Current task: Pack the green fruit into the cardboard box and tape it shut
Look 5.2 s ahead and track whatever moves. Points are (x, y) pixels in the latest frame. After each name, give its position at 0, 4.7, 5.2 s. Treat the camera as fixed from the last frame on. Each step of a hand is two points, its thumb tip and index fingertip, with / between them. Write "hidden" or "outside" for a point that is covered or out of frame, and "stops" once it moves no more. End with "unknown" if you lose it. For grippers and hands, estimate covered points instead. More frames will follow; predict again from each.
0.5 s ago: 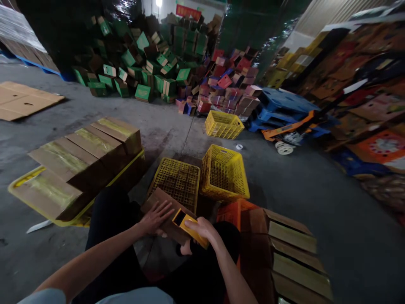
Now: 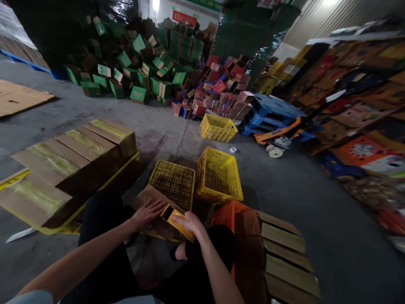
left hand: (156, 228)/(168, 208) (171, 233)/(177, 216) (144, 192)/(141, 200)

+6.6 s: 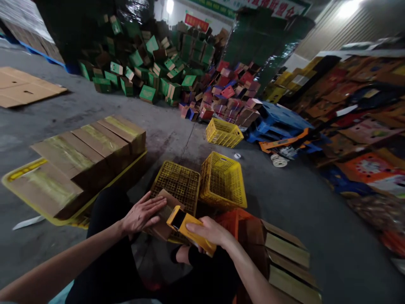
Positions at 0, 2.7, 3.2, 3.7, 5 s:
brown cardboard box: (164, 215) (165, 215) (166, 214) (164, 209) (166, 224)
yellow tape dispenser: (191, 231) (200, 249) (193, 240) (190, 218) (189, 190)
left hand: (159, 218)/(167, 202) (168, 249)/(187, 221) (173, 248)/(188, 220) (174, 243)/(184, 221) (172, 228)/(178, 205)
right hand: (186, 223)/(190, 234) (203, 247)/(205, 254) (190, 233)/(197, 241) (192, 213)/(194, 218) (178, 216)/(181, 206)

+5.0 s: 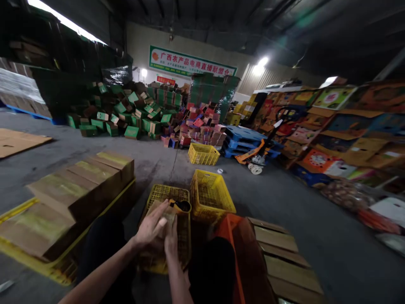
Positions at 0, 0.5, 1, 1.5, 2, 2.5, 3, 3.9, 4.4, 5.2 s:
brown cardboard box: (159, 226) (168, 242) (166, 238) stops
left hand: (164, 221)/(167, 204) (142, 236)/(143, 231) (138, 226)/(142, 227) (150, 231)/(145, 223) (163, 254)/(164, 236) (155, 245)/(153, 230) (163, 249)/(165, 234) (157, 239)/(158, 228) (153, 237)/(150, 223) (158, 253)/(161, 237)
right hand: (169, 220)/(172, 214) (194, 238)/(190, 230) (194, 232)/(189, 236) (188, 233)/(185, 235) (160, 248)/(164, 233) (171, 245)/(177, 234) (161, 243)/(166, 231) (159, 242)/(162, 227) (179, 236)/(183, 227) (157, 255)/(159, 239)

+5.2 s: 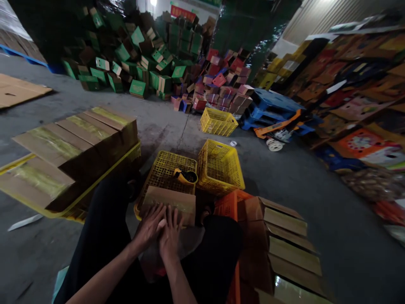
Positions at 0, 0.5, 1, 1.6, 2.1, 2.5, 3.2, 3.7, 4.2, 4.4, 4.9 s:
left hand: (162, 221)/(166, 207) (159, 216)/(157, 202) (158, 213)/(154, 197) (159, 210)/(158, 195) (158, 207)/(154, 193) (153, 204)/(152, 193) unknown
right hand: (162, 222)/(165, 208) (173, 219)/(177, 207) (173, 217)/(180, 206) (182, 212)/(188, 202) (191, 206)/(194, 200) (177, 208)/(186, 200) (155, 208)/(157, 195) (187, 209)/(195, 202) (194, 210)/(196, 203) stops

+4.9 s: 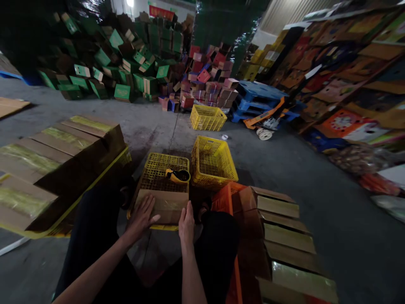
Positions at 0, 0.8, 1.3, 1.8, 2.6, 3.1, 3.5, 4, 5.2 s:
left hand: (157, 214)/(155, 199) (131, 198)/(140, 193) (143, 202)/(144, 195) (161, 215)/(157, 200) (149, 209)/(147, 196) (135, 203)/(138, 194) (150, 215)/(150, 201) (149, 212)/(141, 198) (152, 216)/(154, 201)
right hand: (185, 209)/(189, 201) (140, 219)/(142, 202) (151, 211)/(152, 197) (175, 208)/(184, 198) (163, 210)/(160, 209) (143, 212)/(141, 205) (154, 218)/(154, 203) (178, 213)/(187, 203) (163, 213)/(174, 202)

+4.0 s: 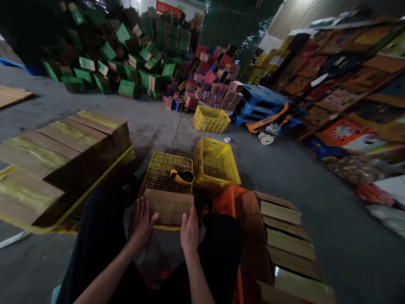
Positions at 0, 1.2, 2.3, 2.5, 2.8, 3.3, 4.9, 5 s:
left hand: (155, 213)/(147, 199) (159, 217)/(160, 202) (157, 214)/(158, 199) (161, 220)/(166, 206) (157, 214)/(160, 201) (147, 205)/(143, 194) (149, 217)/(155, 201) (153, 217)/(156, 200)
right hand: (184, 216)/(192, 206) (170, 215)/(180, 204) (169, 213)/(180, 201) (158, 213)/(165, 200) (171, 212)/(178, 200) (189, 213)/(192, 207) (172, 221)/(173, 204) (170, 223)/(171, 205)

